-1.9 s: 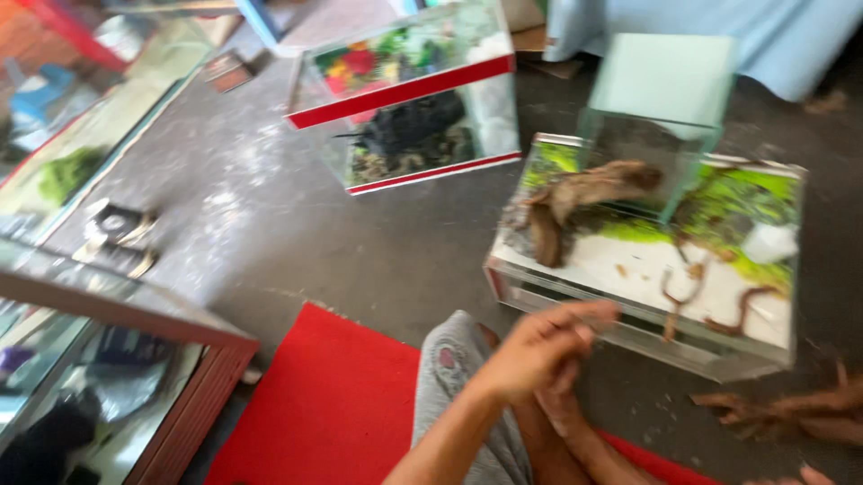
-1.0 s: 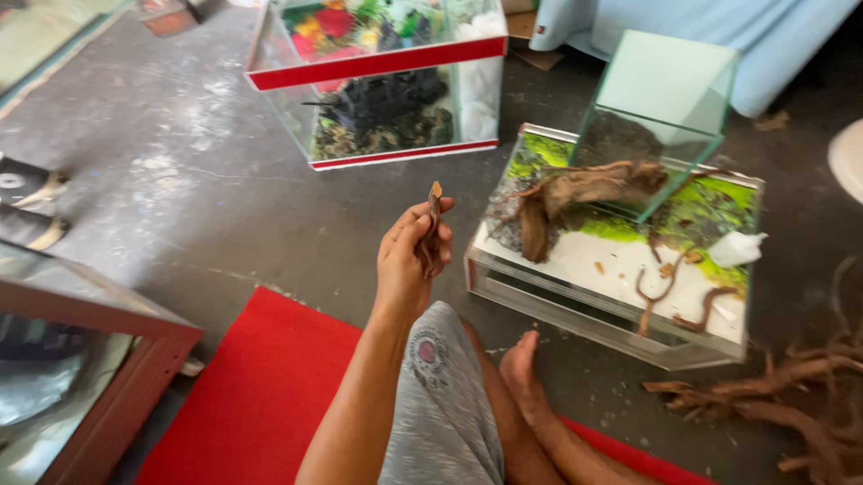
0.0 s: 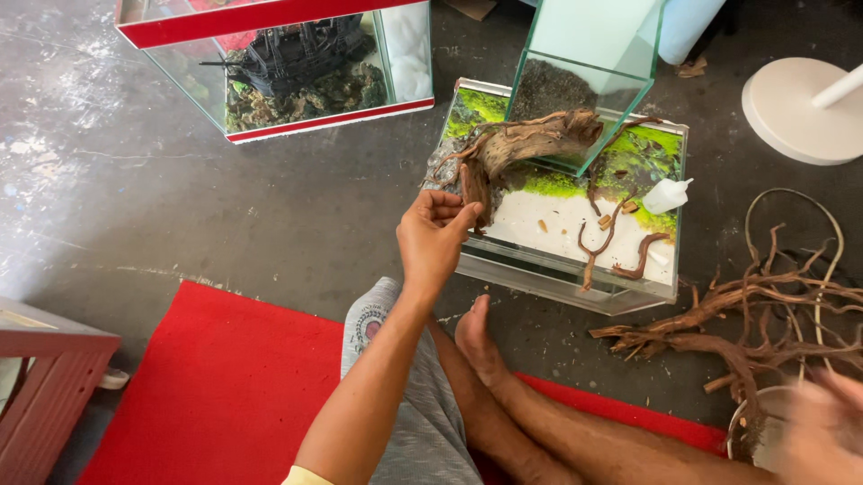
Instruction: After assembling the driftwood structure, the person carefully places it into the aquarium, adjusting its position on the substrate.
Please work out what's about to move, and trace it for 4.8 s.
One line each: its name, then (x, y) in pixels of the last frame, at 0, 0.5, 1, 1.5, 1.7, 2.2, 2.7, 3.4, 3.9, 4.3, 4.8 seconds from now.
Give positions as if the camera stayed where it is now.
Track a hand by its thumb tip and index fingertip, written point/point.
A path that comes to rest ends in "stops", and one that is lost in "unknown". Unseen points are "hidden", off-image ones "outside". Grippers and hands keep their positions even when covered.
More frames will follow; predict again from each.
right hand: (749, 360)/(766, 353) (491, 242)/(495, 222) (491, 220)/(483, 213) (488, 220)/(484, 213) (490, 220)/(483, 213) (489, 220)/(485, 213) (486, 218)/(482, 213) (565, 264)/(565, 260) (559, 241)/(555, 239) (580, 230)/(580, 237) (566, 240)/(571, 246)

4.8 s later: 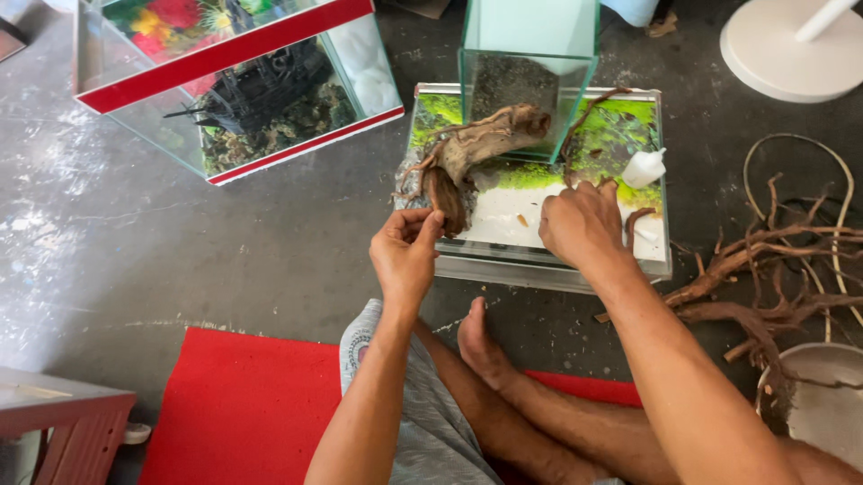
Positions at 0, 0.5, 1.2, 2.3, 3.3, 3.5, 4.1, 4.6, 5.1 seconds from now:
short curved brown twig: (433, 197) (430, 200) (436, 207) (425, 217) stops
left hand: (441, 223)/(435, 222) (434, 226)/(430, 226) (436, 235)/(433, 233) (436, 246)/(434, 247) (439, 245)/(433, 237) stops
right hand: (547, 230)/(553, 234) (506, 233)/(504, 214) (458, 238)/(453, 231) (492, 273)/(485, 267) (495, 276)/(489, 269) (493, 270)/(490, 263) (457, 256)/(457, 251) stops

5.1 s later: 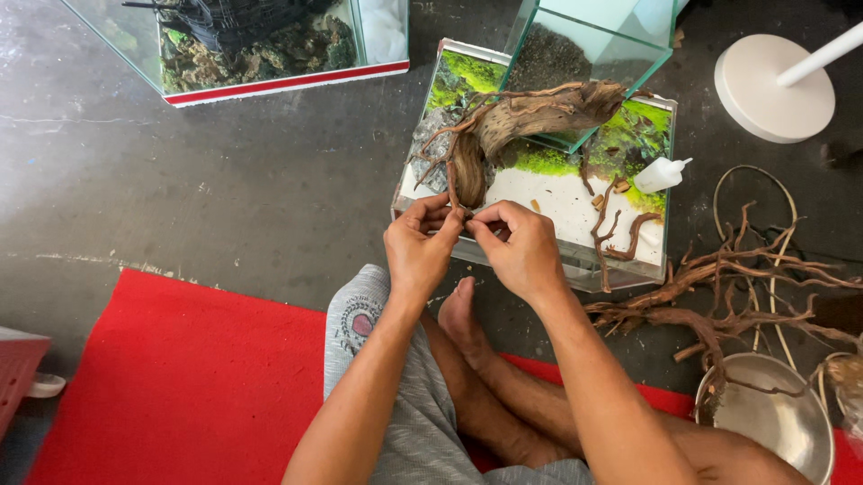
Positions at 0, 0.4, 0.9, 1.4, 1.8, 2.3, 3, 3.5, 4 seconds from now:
short curved brown twig: (452, 187) (453, 191) (451, 189) (458, 186) (461, 186) (462, 183) (463, 174) (457, 174) (456, 173)
left hand: (458, 220)/(449, 205) (458, 222)/(449, 207) (467, 219)/(456, 211) (471, 215)/(458, 210) (473, 213)/(461, 210) (474, 212)/(462, 209) (467, 197)/(458, 195) stops
right hand: (475, 232)/(476, 229) (483, 233)/(482, 232) (510, 248)/(510, 243) (507, 246)/(506, 243) (505, 245)/(503, 242) (501, 236)/(500, 236) (484, 205)/(483, 205) (483, 211)/(482, 206) (495, 211)/(494, 209)

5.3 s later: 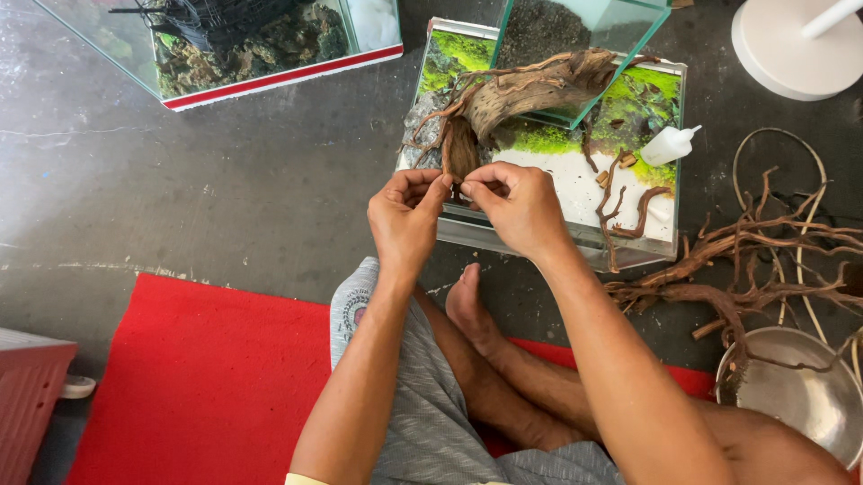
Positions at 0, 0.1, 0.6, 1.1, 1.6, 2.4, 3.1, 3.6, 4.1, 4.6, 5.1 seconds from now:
short curved brown twig: (446, 159) (445, 160) (445, 157) (445, 155) (448, 159) (459, 152) (459, 149) (460, 146) (458, 149) (459, 160) (446, 164)
left hand: (447, 185)/(440, 183) (447, 185)/(439, 182) (443, 184)/(437, 181) (439, 181)/(433, 179) (450, 184)/(443, 183) (468, 179)/(461, 179) (468, 172)/(463, 177) (474, 168)/(461, 177) (473, 174)/(460, 187) (474, 190)/(462, 201) (457, 195)/(448, 206)
right hand: (473, 193)/(467, 191) (472, 193)/(466, 191) (468, 191)/(461, 191) (481, 203)/(474, 201) (482, 208)/(478, 206) (506, 183)/(501, 175) (487, 176)/(481, 169) (485, 178)/(480, 173) (494, 161)/(491, 150) (478, 145)/(474, 140) (457, 141)/(458, 138)

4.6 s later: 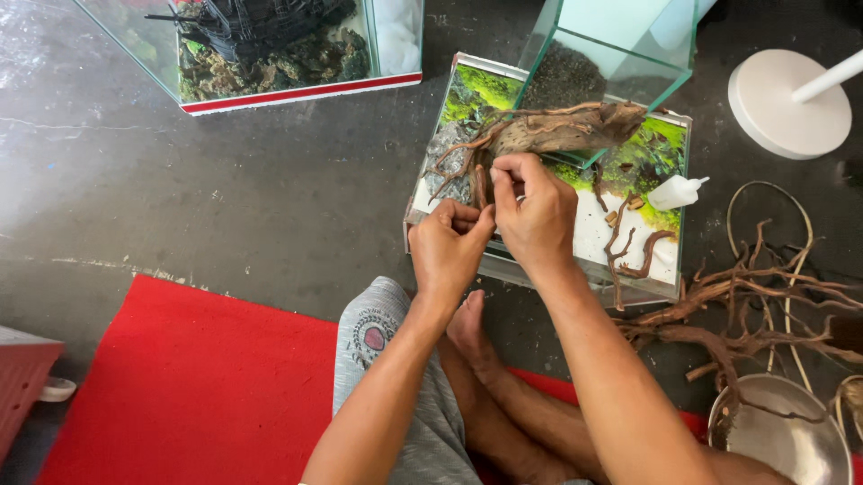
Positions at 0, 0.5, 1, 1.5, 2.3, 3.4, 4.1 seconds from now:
left hand: (494, 219)/(480, 229) (477, 224)/(466, 233) (479, 226)/(466, 235) (477, 218)/(463, 226) (481, 207)/(470, 200) (478, 203)/(467, 189) (481, 201)/(469, 188)
right hand: (503, 178)/(500, 173) (481, 171)/(482, 169) (483, 174)/(482, 167) (483, 171)/(489, 170) (485, 171)/(500, 174) (491, 180)/(485, 171) (491, 187)/(478, 167)

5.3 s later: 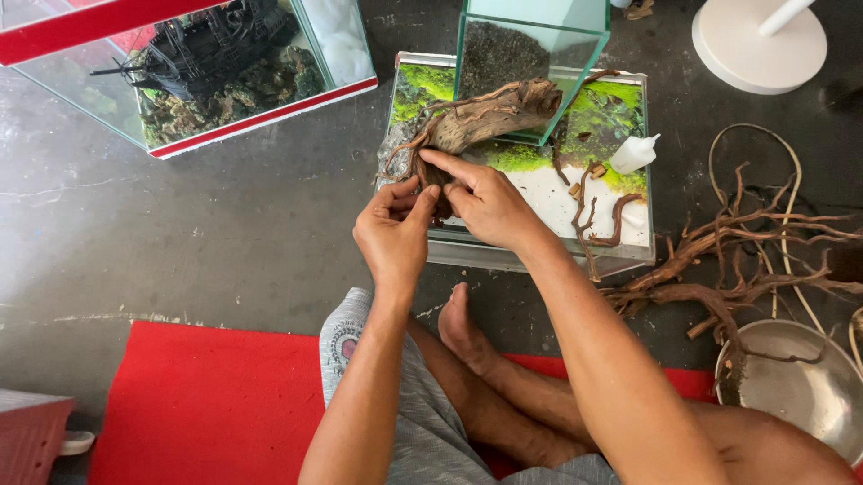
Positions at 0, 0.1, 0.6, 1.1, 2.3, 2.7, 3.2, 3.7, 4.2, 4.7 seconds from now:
small white glue bottle: (632, 155) (632, 155) (632, 155) (632, 155) (632, 155) (632, 155) (634, 153) (601, 181) (462, 174) (446, 168)
right hand: (452, 194)/(422, 161) (453, 197)/(424, 162) (553, 184)/(541, 159) (667, 170)/(708, 153) (445, 228)/(452, 217) (480, 219)/(493, 206) (618, 174)/(665, 148) (586, 196)/(610, 175) (467, 195)/(473, 175) (456, 192)/(461, 172)

